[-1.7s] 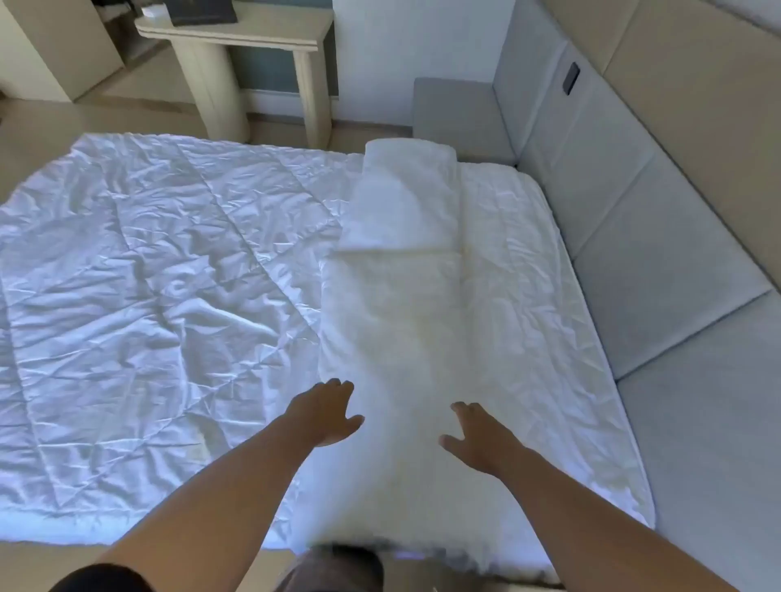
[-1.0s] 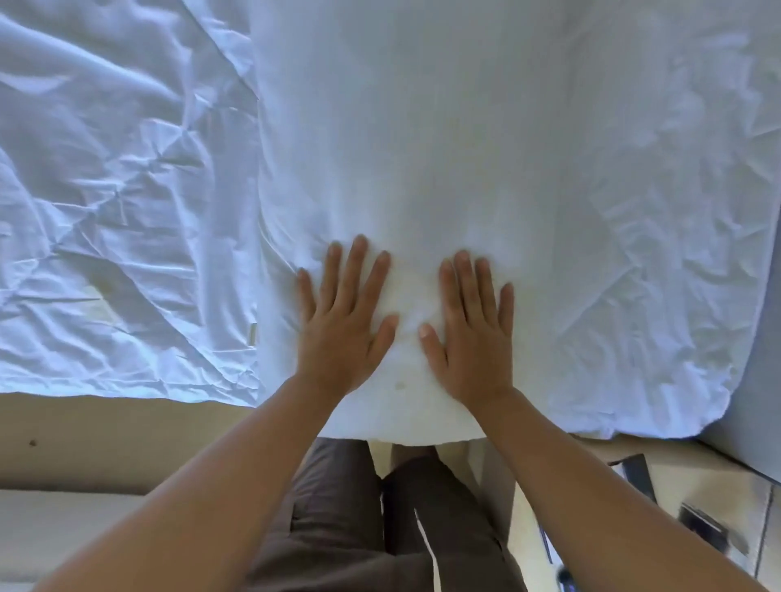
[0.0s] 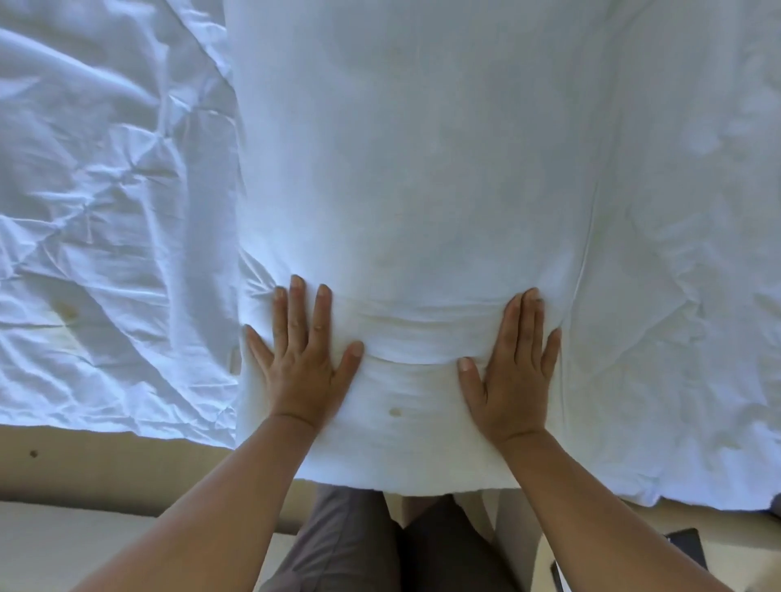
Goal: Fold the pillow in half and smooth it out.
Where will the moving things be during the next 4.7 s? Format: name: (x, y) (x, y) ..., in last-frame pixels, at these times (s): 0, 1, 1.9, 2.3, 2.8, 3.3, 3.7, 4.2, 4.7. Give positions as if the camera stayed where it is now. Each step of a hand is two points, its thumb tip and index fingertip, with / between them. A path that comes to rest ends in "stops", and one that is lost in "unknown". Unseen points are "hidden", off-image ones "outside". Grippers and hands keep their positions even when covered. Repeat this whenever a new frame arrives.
left hand: (355, 341)/(318, 287) (382, 152)/(369, 89) (340, 40)/outside outside outside (389, 107)/(300, 22) (358, 274)/(263, 199) (339, 342)/(253, 297) (450, 184)/(406, 62)
right hand: (466, 351)/(520, 300) (412, 156)/(443, 85) (494, 14)/outside outside outside (423, 96)/(516, 31) (452, 268)/(542, 209) (475, 334)/(554, 290) (545, 331)/(598, 315)

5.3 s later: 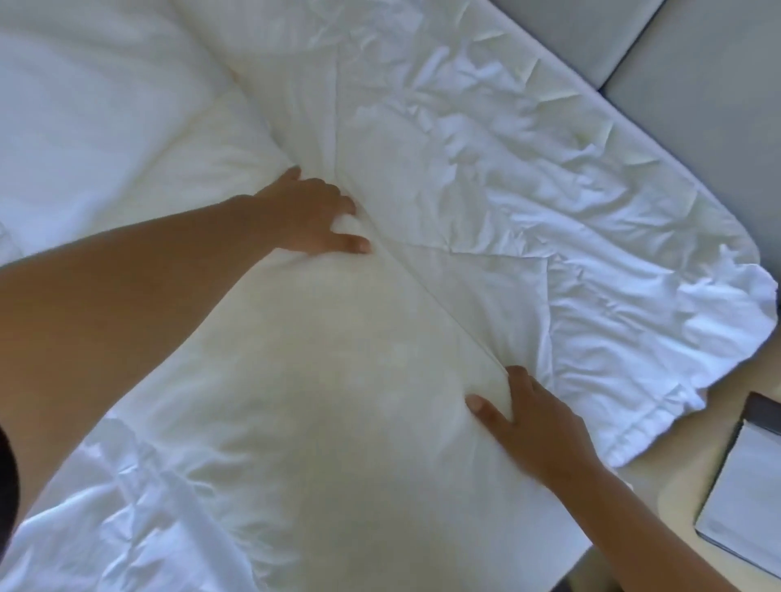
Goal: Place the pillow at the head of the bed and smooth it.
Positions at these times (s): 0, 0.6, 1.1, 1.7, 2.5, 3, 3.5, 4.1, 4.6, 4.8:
white pillow: (323, 378) (322, 385) (451, 272) (736, 24) (729, 46) (757, 30) stops
left hand: (371, 248)/(354, 214) (334, 228)/(273, 213) outside outside outside outside outside/(701, 115) outside/(671, 208) outside/(722, 177) outside/(710, 184)
right hand: (474, 400)/(503, 381) (484, 407)/(530, 427) (747, 282)/(778, 300) outside outside outside outside outside outside outside

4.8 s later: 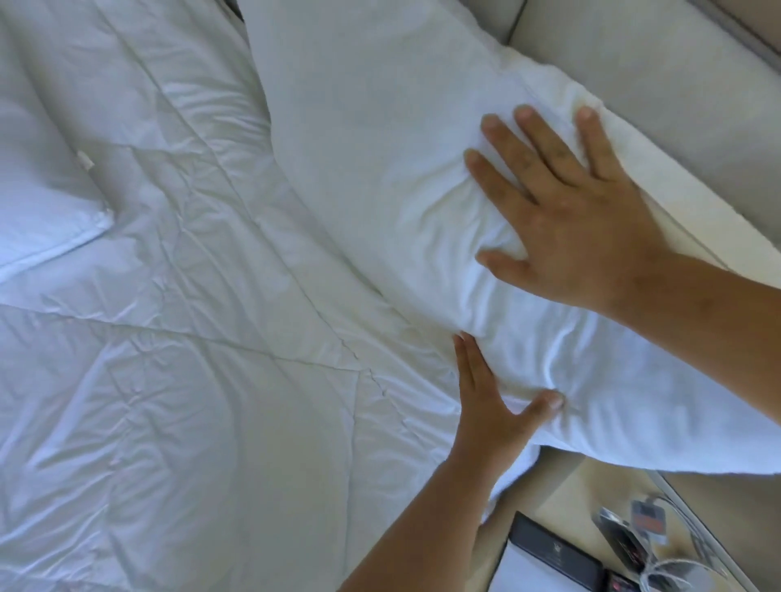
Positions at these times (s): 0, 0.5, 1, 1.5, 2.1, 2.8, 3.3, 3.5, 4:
left hand: (566, 394)/(463, 334) (416, 244)/(337, 200) (446, 214)/(365, 180) (361, 182)/(309, 158) (326, 133)/(305, 141) (305, 111)/(292, 125) (437, 267)/(387, 262) (471, 297)/(410, 282) (545, 373)/(464, 334)
right hand: (486, 241)/(486, 145) (345, 143)/(314, 54) (370, 102)/(342, 21) (298, 87)/(257, 4) (309, 28)/outside (309, 31)/outside (342, 166)/(324, 40) (385, 207)/(375, 72) (508, 313)/(501, 181)

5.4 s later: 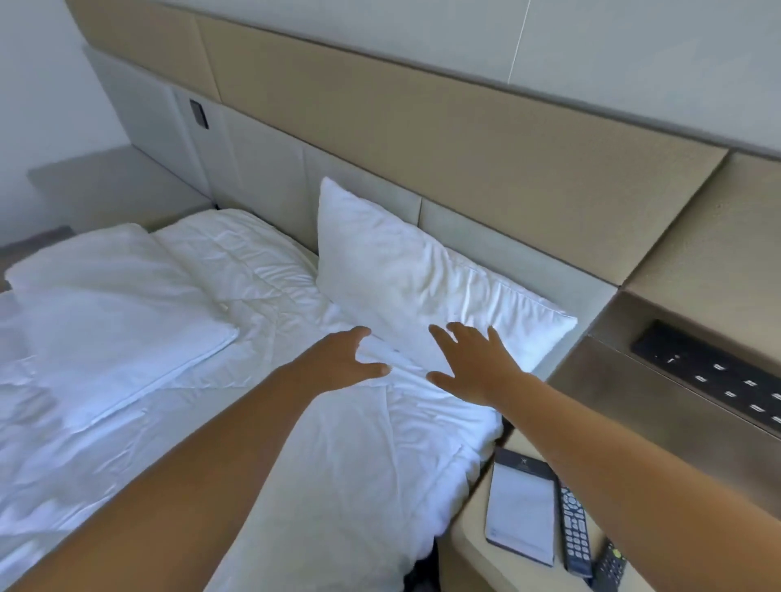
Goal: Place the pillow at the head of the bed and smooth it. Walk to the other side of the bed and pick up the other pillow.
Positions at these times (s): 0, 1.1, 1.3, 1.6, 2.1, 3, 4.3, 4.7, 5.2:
left hand: (389, 367)/(368, 330) outside unknown
right hand: (429, 371)/(435, 322) outside unknown

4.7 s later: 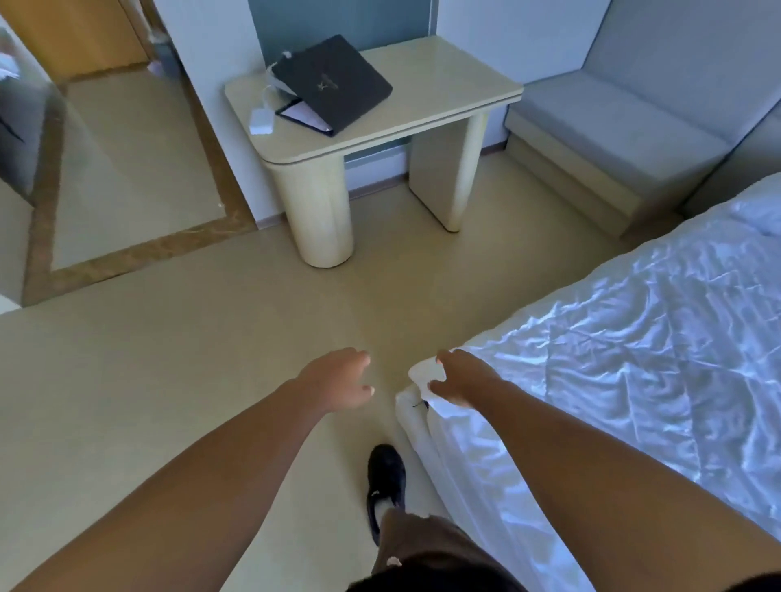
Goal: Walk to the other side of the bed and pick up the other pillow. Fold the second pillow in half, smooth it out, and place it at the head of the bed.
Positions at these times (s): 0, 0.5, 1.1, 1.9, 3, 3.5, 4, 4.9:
left hand: (372, 384)/(364, 357) (426, 212)/(426, 201) (514, 122)/(520, 120) (685, 94)/(690, 96) outside outside outside outside
right hand: (432, 384)/(440, 363) (474, 240)/(487, 238) (550, 149)/(565, 159) (709, 125)/(722, 136) outside outside outside outside

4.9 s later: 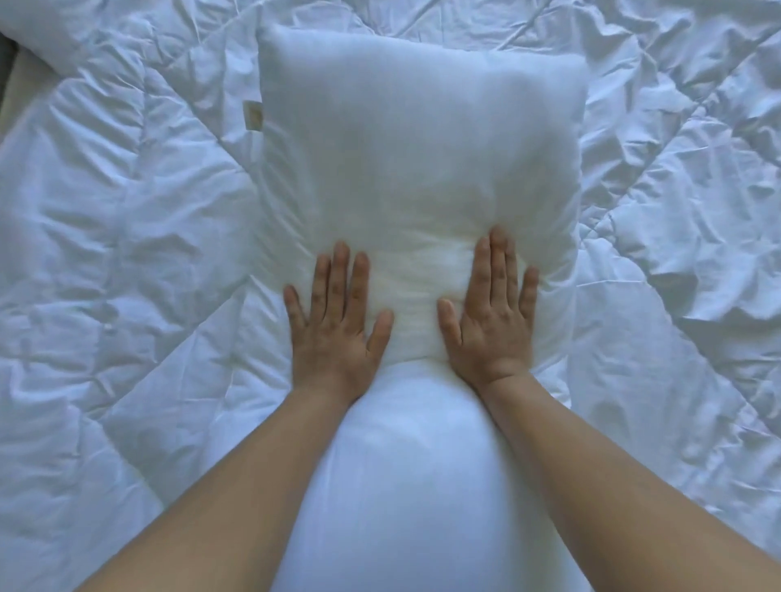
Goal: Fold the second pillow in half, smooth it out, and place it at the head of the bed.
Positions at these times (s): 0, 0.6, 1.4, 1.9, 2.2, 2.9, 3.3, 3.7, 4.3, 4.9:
white pillow: (421, 330) (421, 330) (421, 330) (421, 330) (421, 330) (398, 342) (381, 357) (175, 410) outside outside
left hand: (382, 313)/(354, 258) (383, 316)/(354, 259) (404, 196)/(371, 135) (391, 289)/(321, 241) (307, 440)/(219, 420) (251, 465)/(254, 480) (208, 502)/(242, 502) outside unknown
right hand: (445, 299)/(489, 246) (446, 288)/(484, 233) (455, 170)/(490, 119) (443, 172)/(479, 137) (344, 262)/(349, 196) (242, 290)/(260, 237) (245, 271)/(271, 200) (5, 147)/(62, 18) outside outside

